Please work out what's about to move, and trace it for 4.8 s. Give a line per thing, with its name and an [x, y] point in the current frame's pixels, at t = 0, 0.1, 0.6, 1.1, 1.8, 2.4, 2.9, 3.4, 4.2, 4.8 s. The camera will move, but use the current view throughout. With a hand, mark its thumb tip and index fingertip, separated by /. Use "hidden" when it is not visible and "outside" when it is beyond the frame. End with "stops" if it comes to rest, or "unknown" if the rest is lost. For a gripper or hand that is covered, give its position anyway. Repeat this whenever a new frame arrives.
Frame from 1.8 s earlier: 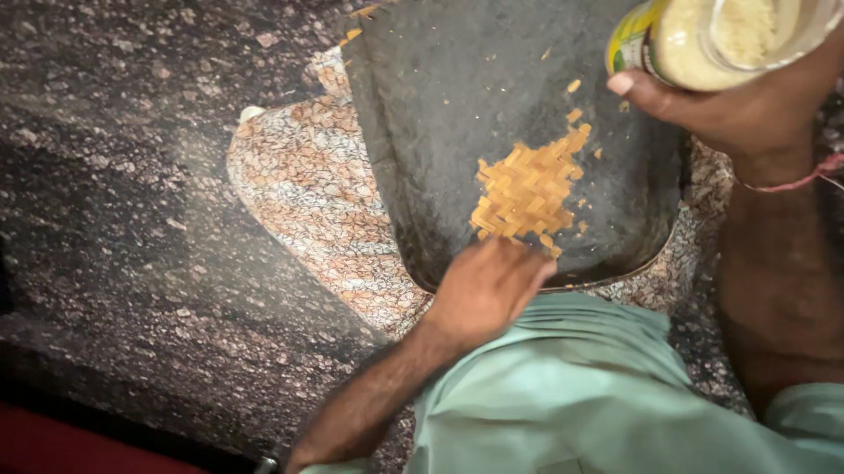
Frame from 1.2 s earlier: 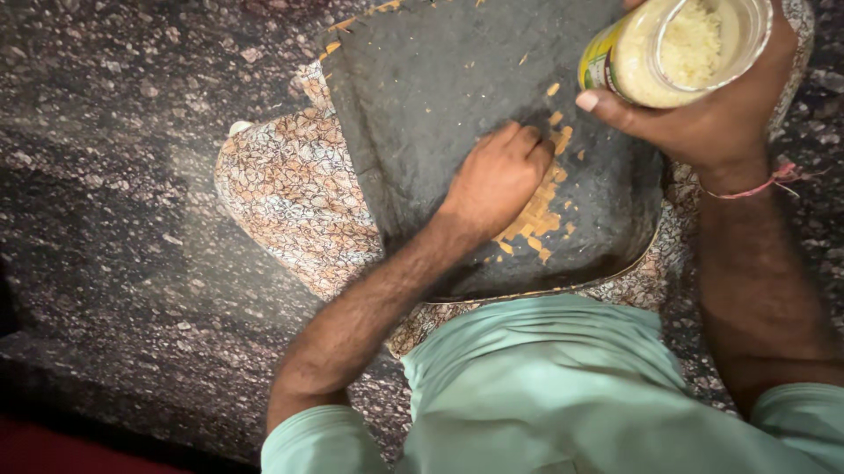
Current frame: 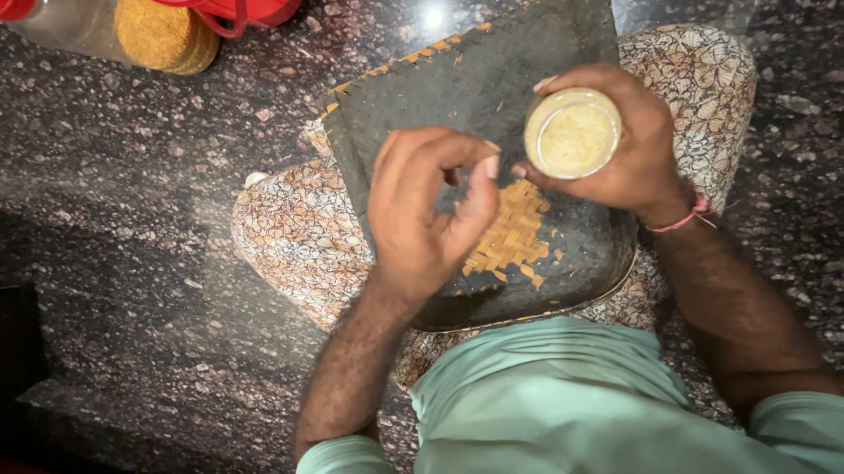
small plastic jar with yellow label: [572, 132] [565, 138] [555, 150] [555, 157] [556, 152] [556, 141] [523, 104] outside outside outside
small white lid: [256, 179] [256, 179] [256, 179] [256, 179] [256, 179] [256, 179] [256, 179] [256, 179] [234, 19] outside
left hand: [488, 168]/[477, 154] [512, 172]/[502, 151] [537, 186]/[524, 168] [418, 234]/[429, 230] [503, 337]/[483, 301] [430, 291]/[414, 294] [231, 290]/[239, 295] [287, 231]/[216, 226] [205, 71]/[137, 14] outside
right hand: [522, 173]/[555, 86] [522, 176]/[546, 91] [518, 175]/[538, 103] [510, 198]/[544, 123] [508, 195]/[542, 109] [506, 194]/[539, 96] [477, 156]/[509, 57] outside outside outside

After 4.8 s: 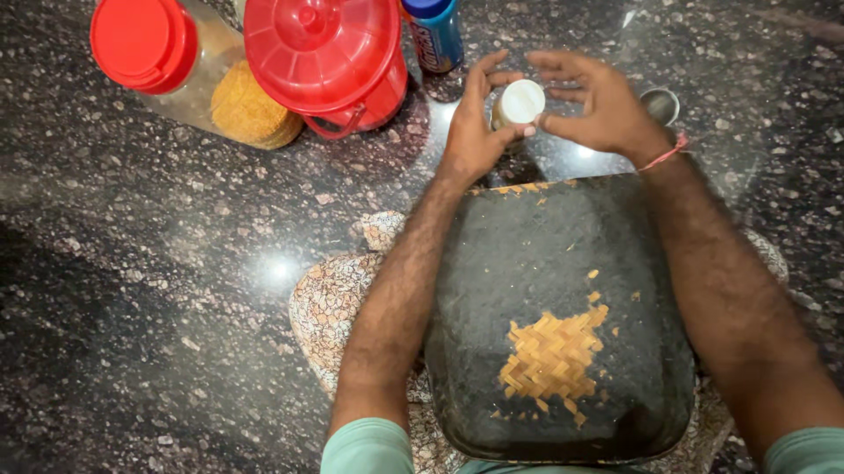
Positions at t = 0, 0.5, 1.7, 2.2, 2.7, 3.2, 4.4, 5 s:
small plastic jar with yellow label: [509, 116] [508, 122] [511, 124] [512, 119] [512, 122] [512, 123] [535, 101] [572, 95]
small white lid: [522, 101] [524, 108] [538, 110] [534, 103] [536, 107] [540, 109] [585, 62] [632, 26]
left hand: [533, 131]/[501, 54] [525, 144]/[505, 78] [530, 148]/[515, 93] [527, 147]/[514, 96] [530, 148]/[512, 92] [531, 147]/[515, 90] [546, 142]/[522, 86] [584, 148]/[542, 80]
right hand: [541, 124]/[534, 59] [521, 133]/[508, 85] [529, 134]/[506, 101] [513, 141]/[498, 90] [519, 147]/[486, 102] [519, 141]/[488, 107] [568, 107]/[553, 50] [595, 53]/[595, 15]

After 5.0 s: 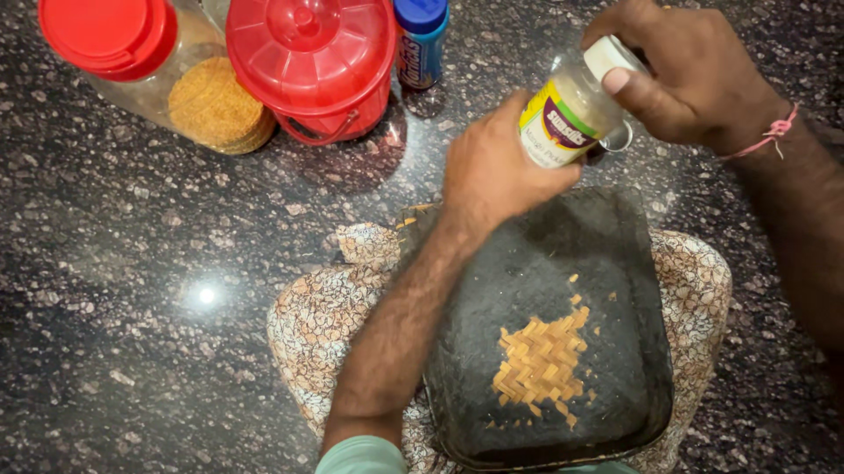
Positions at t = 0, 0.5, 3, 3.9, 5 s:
small plastic jar with yellow label: [567, 115] [566, 119] hidden hidden [685, 38]
dark woven winnowing tray: [546, 329] [546, 329] [572, 319] [545, 153] [521, 200]
left hand: [577, 164]/[539, 99] [585, 165]/[536, 121] unknown
right hand: [605, 75]/[597, 43] [601, 50]/[594, 47] [681, 382]/[670, 354] [635, 203]/[636, 186] [556, 289]/[558, 268]

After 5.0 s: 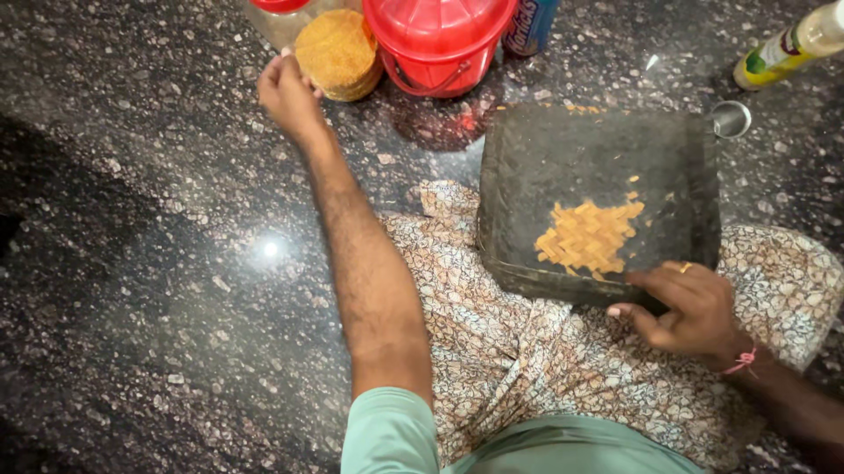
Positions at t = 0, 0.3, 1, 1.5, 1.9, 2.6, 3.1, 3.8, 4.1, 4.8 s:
dark woven winnowing tray: [597, 204] [593, 169] [577, 150] [588, 156] stops
large clear jar of yellow lentils: [323, 46] [323, 46] [316, 46] [312, 47] [340, 112] [412, 149] [419, 129] stops
red screw lid: [278, 4] [278, 4] outside outside [270, 91] [370, 129] [389, 119] [388, 104] [391, 109] [404, 107]
red lidded plastic bucket: [438, 32] [438, 32] [438, 32] [438, 32] [448, 18] outside stops
blue Horlicks bottle: [530, 24] [530, 24] [530, 24] [530, 24] [530, 24] [544, 3] outside outside stops
left hand: [284, 54]/[282, 55] [298, 25]/[245, 40] outside outside [333, 89]/[216, 95] [423, 148]/[318, 119] [446, 163]/[316, 118] [443, 164]/[333, 87] [445, 165]/[336, 88] [443, 172]/[338, 78]
right hand: [625, 302]/[629, 280] [615, 274]/[615, 258] [601, 256]/[603, 233] [581, 241]/[588, 190] [485, 89]/[462, 55] [546, 30]/outside outside [410, 160]/[340, 52] [420, 160]/[343, 61] [432, 109]/[354, 133]

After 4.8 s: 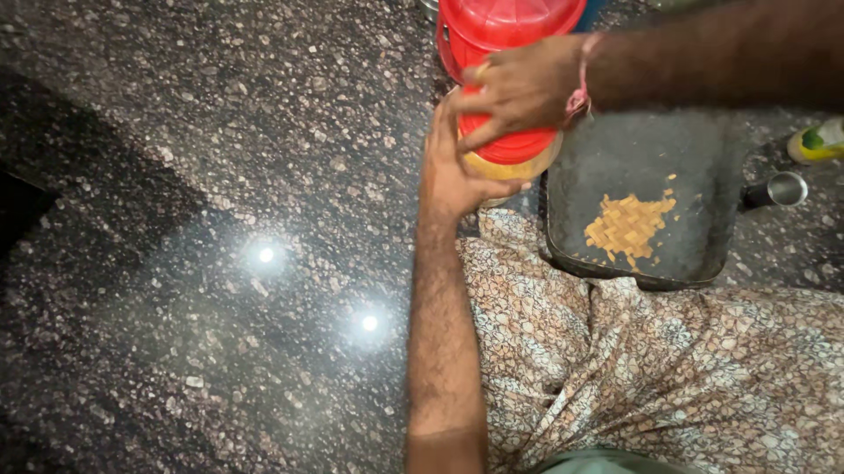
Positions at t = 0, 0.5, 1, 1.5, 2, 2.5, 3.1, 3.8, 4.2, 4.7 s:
large clear jar of yellow lentils: [508, 151] [510, 158] [508, 156] [511, 156] [513, 143] [507, 146] [511, 172] [533, 204] [544, 205] [529, 199]
red screw lid: [508, 121] [507, 121] [507, 117] [516, 122] hidden hidden [511, 39] stops
left hand: [524, 189]/[453, 89] [529, 190]/[451, 91] [525, 189]/[463, 99] [525, 194]/[453, 97] [523, 196]/[459, 102] [516, 205]/[449, 111] [424, 170]/[417, 166] [450, 169]/[464, 191] [472, 166]/[455, 191] [489, 169]/[443, 168]
right hand: [525, 133]/[453, 139] [475, 151]/[507, 65] [509, 151]/[490, 68] [545, 135]/[478, 83] [534, 82]/[549, 25] [539, 105]/[561, 54] [513, 226]/[541, 193] [578, 254]/[597, 249] [590, 251]/[601, 243] [572, 246]/[572, 239]

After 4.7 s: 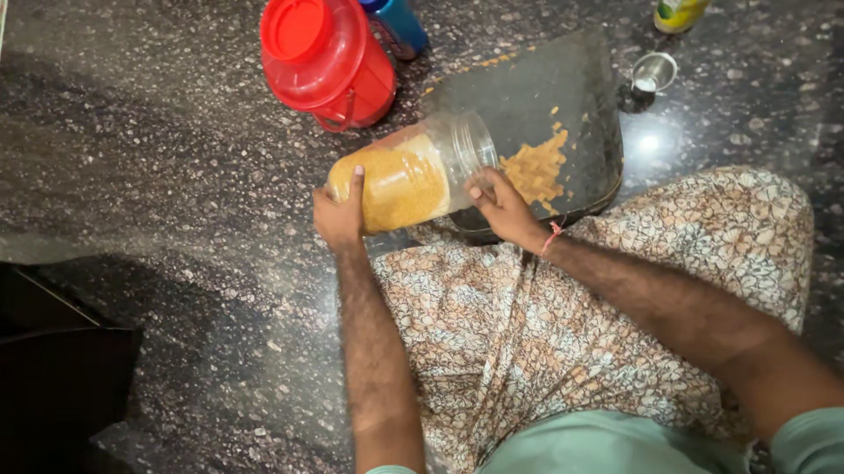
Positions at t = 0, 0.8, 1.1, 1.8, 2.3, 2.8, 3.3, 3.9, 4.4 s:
left hand: [360, 170]/[331, 188] [373, 172]/[336, 183] [377, 171]/[336, 178] [382, 167]/[341, 172] [389, 163]/[344, 167] [385, 163]/[341, 165] [386, 162]/[340, 161] [382, 163]/[337, 161] [360, 186]/[334, 199]
right hand: [470, 192]/[470, 184] [481, 187]/[477, 185] [482, 194]/[478, 199] [492, 188]/[485, 205] [493, 187]/[487, 206] [497, 192]/[486, 202] [497, 192]/[484, 211] [498, 194]/[487, 214] [468, 197]/[470, 211]

